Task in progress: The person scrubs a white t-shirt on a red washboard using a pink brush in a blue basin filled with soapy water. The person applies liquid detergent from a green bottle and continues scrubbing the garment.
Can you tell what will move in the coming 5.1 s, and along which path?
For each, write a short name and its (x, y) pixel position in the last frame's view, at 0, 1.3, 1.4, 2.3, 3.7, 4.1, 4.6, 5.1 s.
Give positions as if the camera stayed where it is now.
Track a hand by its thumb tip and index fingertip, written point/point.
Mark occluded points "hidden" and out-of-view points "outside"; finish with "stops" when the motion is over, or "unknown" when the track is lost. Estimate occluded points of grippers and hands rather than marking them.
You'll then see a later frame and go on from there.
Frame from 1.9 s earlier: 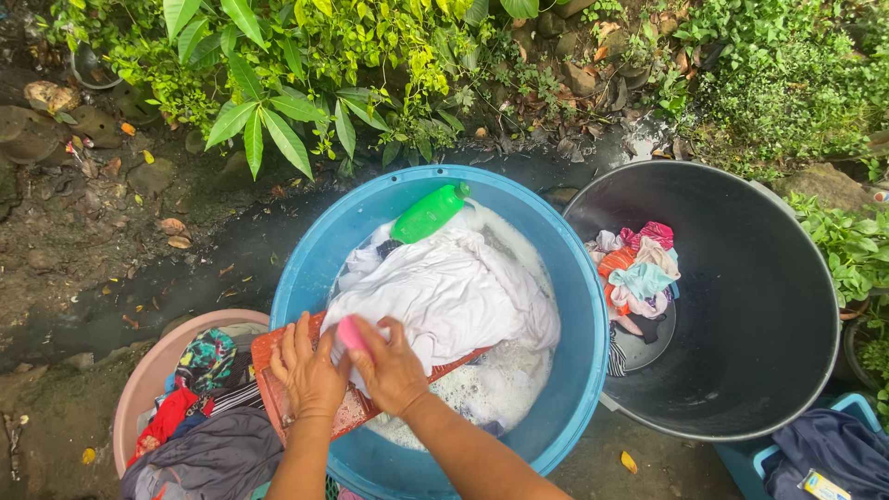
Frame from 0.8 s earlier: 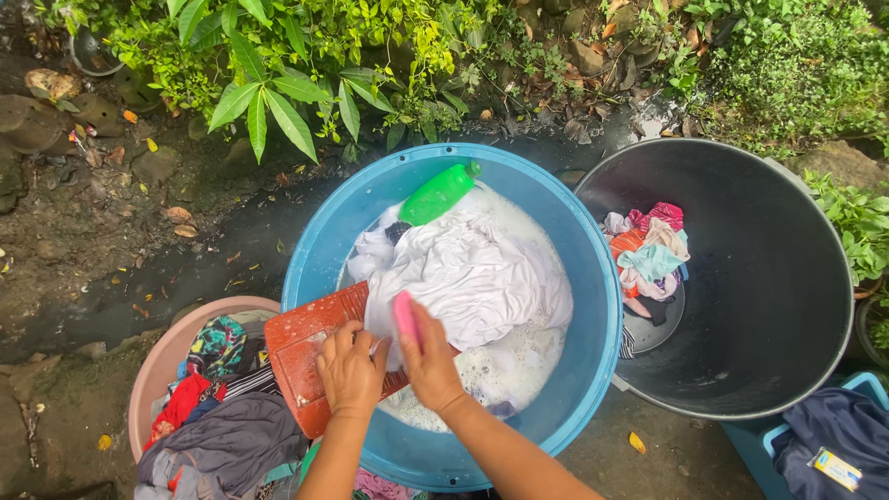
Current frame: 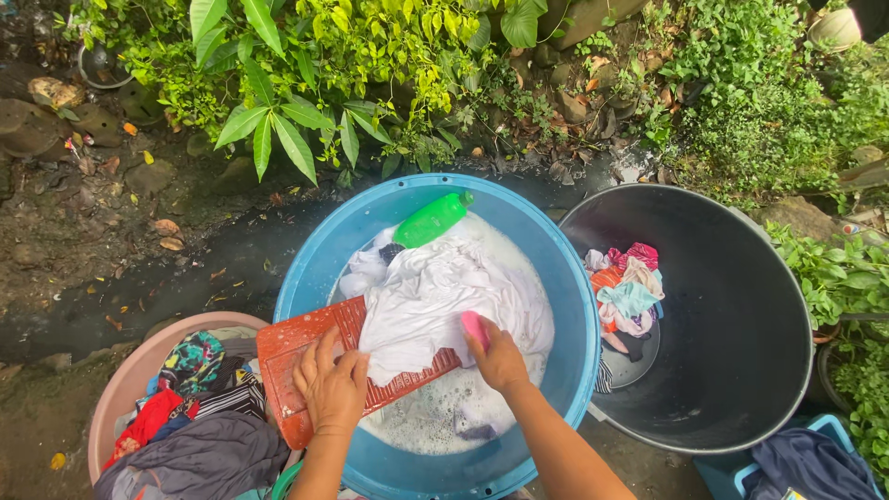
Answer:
white t-shirt with pink print: (438, 306) (457, 300) (453, 294) (458, 300) (395, 356) (422, 366) (416, 327) (394, 356)
pink scrub brush: (474, 329) (395, 355) (445, 310) (446, 338) (476, 308) (498, 373) (465, 266) (477, 283)
red washboard: (347, 364) (390, 310) (395, 306) (407, 322) stops
left hand: (365, 359)/(358, 360) (366, 367)/(352, 373) (361, 371)/(349, 374) (405, 304)/(377, 285) (251, 341)/(271, 329) (356, 336)/(355, 326) (342, 351)/(346, 341) (278, 400)/(287, 386)
right hand: (464, 338)/(476, 312) (402, 368)/(393, 342) (436, 328)/(434, 299) (443, 365)/(451, 318) (475, 316)/(481, 303) (480, 373)/(487, 369) (453, 276)/(474, 245) (474, 296)/(480, 282)

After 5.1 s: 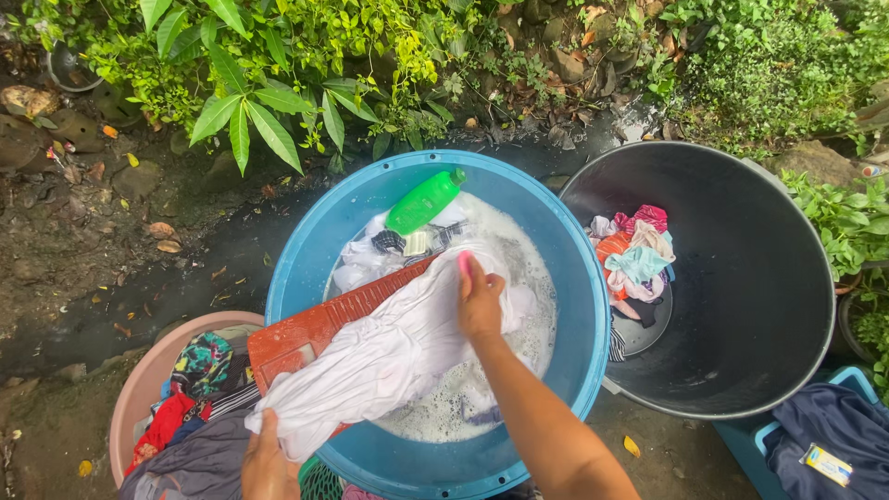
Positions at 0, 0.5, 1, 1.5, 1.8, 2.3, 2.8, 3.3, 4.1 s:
white t-shirt with pink print: (386, 350) (390, 333) (414, 318) (398, 332) (427, 314) (397, 336) (398, 345) (315, 364) (357, 360)
pink scrub brush: (465, 267) (502, 270) (517, 264) (419, 248) (350, 330) (306, 224) (538, 276) (564, 278) (469, 267)
left hand: (270, 407)/(280, 391) (336, 368)/(344, 358) (386, 361)/(371, 358) (290, 383)/(311, 363) (307, 376)/(316, 364) (300, 383)/(308, 367) (284, 408)/(315, 381) (184, 408)/(212, 370) (303, 418)/(304, 404)
right hand: (463, 281)/(469, 264) (493, 273)/(512, 261) (513, 283)/(528, 255) (423, 274)/(422, 246) (365, 346)/(360, 304) (307, 263)/(319, 202) (525, 278)/(540, 275) (556, 283)/(562, 262) (462, 274)/(472, 254)

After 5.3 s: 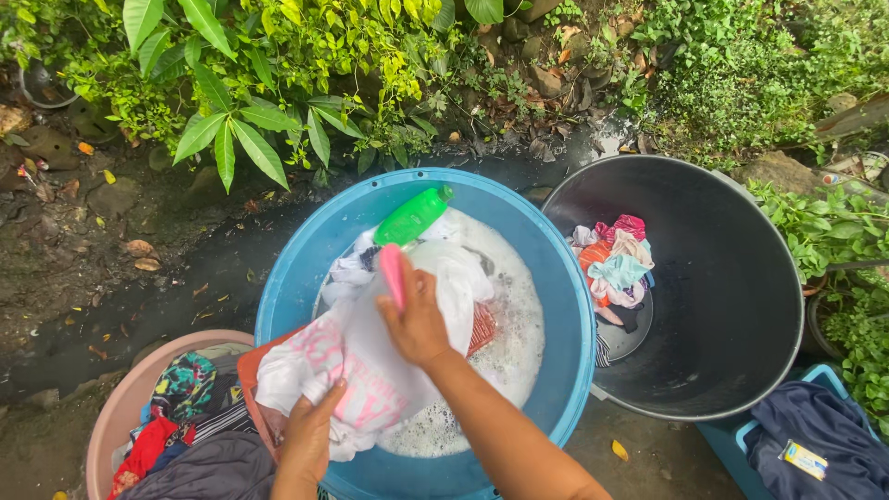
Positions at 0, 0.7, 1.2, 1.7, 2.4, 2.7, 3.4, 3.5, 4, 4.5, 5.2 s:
white t-shirt with pink print: (372, 350) (341, 381) (360, 367) (354, 366) (356, 376) (354, 367) (352, 365) (359, 364) (363, 363) (350, 363) (344, 364)
pink scrub brush: (392, 275) (373, 368) (519, 324) (480, 303) (360, 343) (372, 293) (409, 316) (450, 281) (462, 272) (453, 316) (422, 290)
left hand: (328, 393)/(331, 379) (279, 403)/(270, 376) (432, 357)/(420, 342) (434, 346)/(427, 340) (286, 390)/(279, 387) (298, 395)/(293, 392) (301, 390)/(296, 387) (302, 390)/(298, 386) (300, 395)/(294, 392) (395, 298)/(388, 288) (283, 418)/(269, 421)
right hand: (384, 304)/(406, 257) (376, 396)/(362, 365) (515, 321)/(521, 313) (477, 311)/(485, 302) (355, 373)/(340, 343) (368, 320)/(373, 289) (406, 335)/(401, 310) (436, 290)/(443, 268) (463, 274)/(471, 258) (456, 336)/(459, 309) (420, 312)/(412, 288)

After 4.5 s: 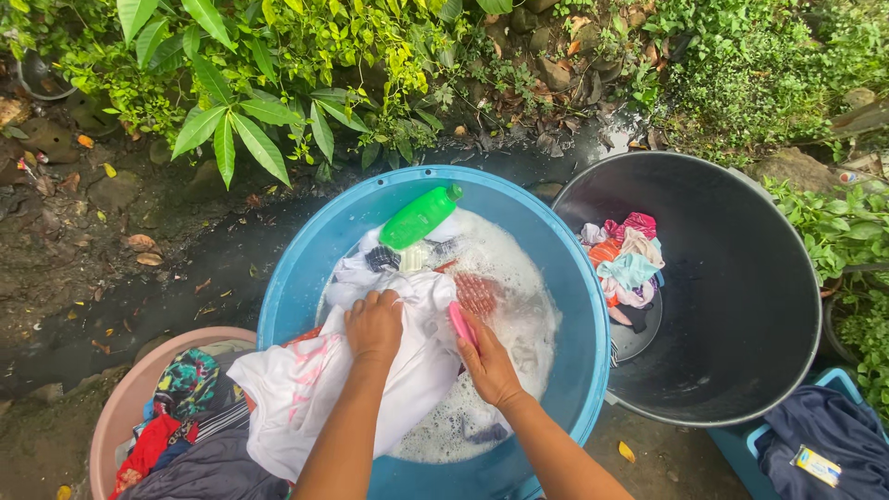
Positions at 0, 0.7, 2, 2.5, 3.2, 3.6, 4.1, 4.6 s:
white t-shirt with pink print: (354, 372) (348, 374) (366, 370) (368, 372) (375, 367) (381, 359) (379, 363) (376, 372)
pink scrub brush: (460, 325) (428, 297) (357, 369) (398, 307) (334, 409) (330, 358) (340, 343) (530, 280)
left hand: (401, 306)/(394, 296) (286, 429)/(272, 432) (328, 429)/(305, 418) (324, 430)/(309, 431) (319, 439)/(302, 432) (321, 439)/(303, 430) (325, 432)/(308, 433) (327, 434)/(310, 436)
right hand: (462, 346)/(466, 317) (426, 320)/(418, 296) (354, 401)/(354, 359) (398, 338)/(400, 308) (349, 435)/(324, 421) (333, 394)/(322, 360) (344, 371)/(336, 342) (517, 292)/(541, 270)

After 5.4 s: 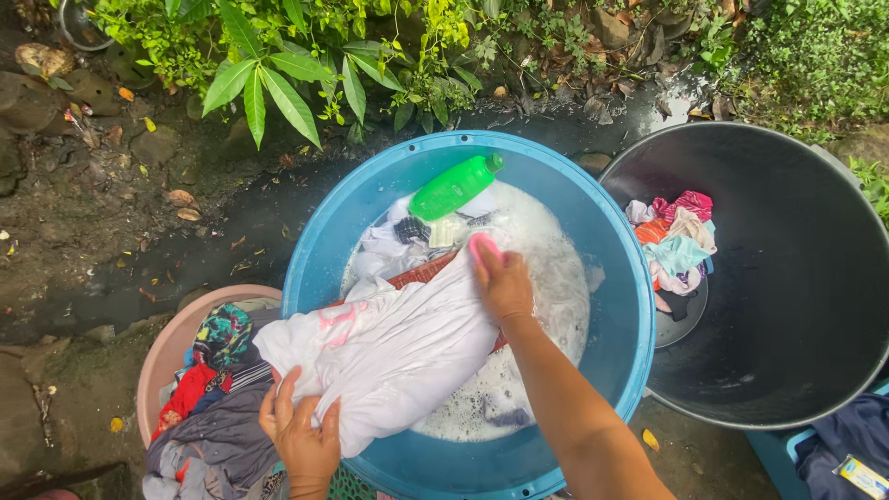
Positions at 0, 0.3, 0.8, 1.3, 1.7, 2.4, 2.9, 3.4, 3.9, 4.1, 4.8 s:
white t-shirt with pink print: (386, 347) (392, 334) (390, 345) (392, 329) (385, 343) (610, 359) (478, 354) (446, 313) (451, 312) (443, 324) (431, 328)
pink scrub brush: (483, 251) (326, 365) (544, 259) (334, 377) (503, 230) hidden (685, 164) (413, 316) (376, 329) (506, 238) (483, 203)
red washboard: (424, 272) (424, 272) (424, 272) (424, 272) (424, 272) (424, 272) (424, 272) (356, 320) (356, 319) (358, 327) (330, 343)
left hand: (335, 404)/(322, 404) (335, 405)/(324, 403) (337, 407)/(322, 406) (335, 407)/(315, 392) (347, 392)/(334, 386) (483, 385)/(494, 327) (347, 433)/(347, 411) (327, 391)/(314, 387) (327, 399)/(315, 394) (331, 399)/(318, 392) (319, 372)/(306, 371)
right hand: (470, 261)/(473, 238) (348, 376)/(334, 349) (535, 265)/(560, 243) (345, 404)/(328, 375) (497, 239)/(502, 222) unknown

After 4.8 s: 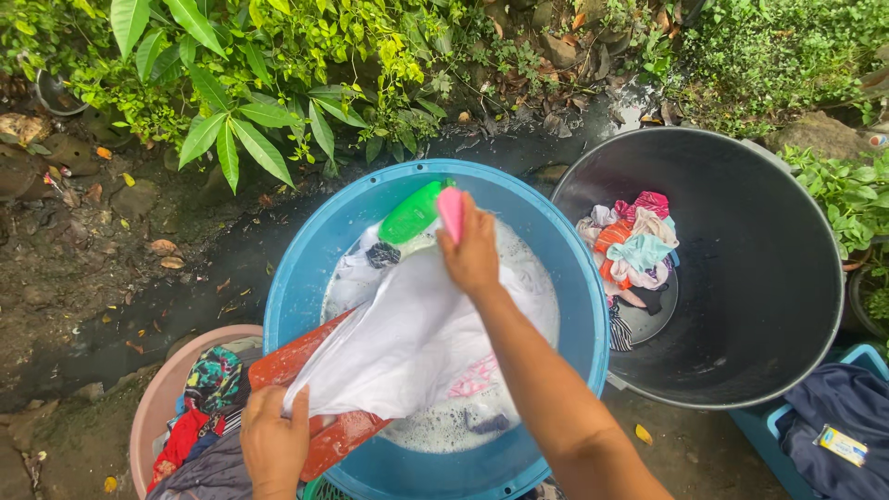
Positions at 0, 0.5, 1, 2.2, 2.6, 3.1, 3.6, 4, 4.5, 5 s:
white t-shirt with pink print: (410, 340) (437, 334) (421, 341) (418, 356) (441, 347) (437, 352) (434, 351) (365, 362) (339, 396) (302, 429)
pink scrub brush: (450, 214) (501, 262) (508, 273) (464, 292) (356, 367) (512, 360) (554, 224) (505, 308) (573, 309) (510, 343)
red washboard: (313, 364) (323, 348) (312, 358) (328, 344) (334, 349) (399, 348) stops
left hand: (302, 394)/(289, 394) (299, 406)/(287, 409) (303, 393)/(280, 382) (308, 387)/(294, 389) (307, 387)/(294, 388) (335, 361)/(330, 365) (346, 370)/(346, 351) (228, 396)/(233, 374) (203, 476)/(232, 390) outside/(119, 416)
right hand: (435, 243)/(460, 200) (479, 264)/(488, 254) (510, 274)/(515, 264) (448, 300)/(458, 276) (374, 380)/(361, 349) (505, 354)/(528, 340) (531, 245)/(556, 206) (502, 318)/(506, 302) (544, 327)/(549, 307) (506, 374)/(500, 330)

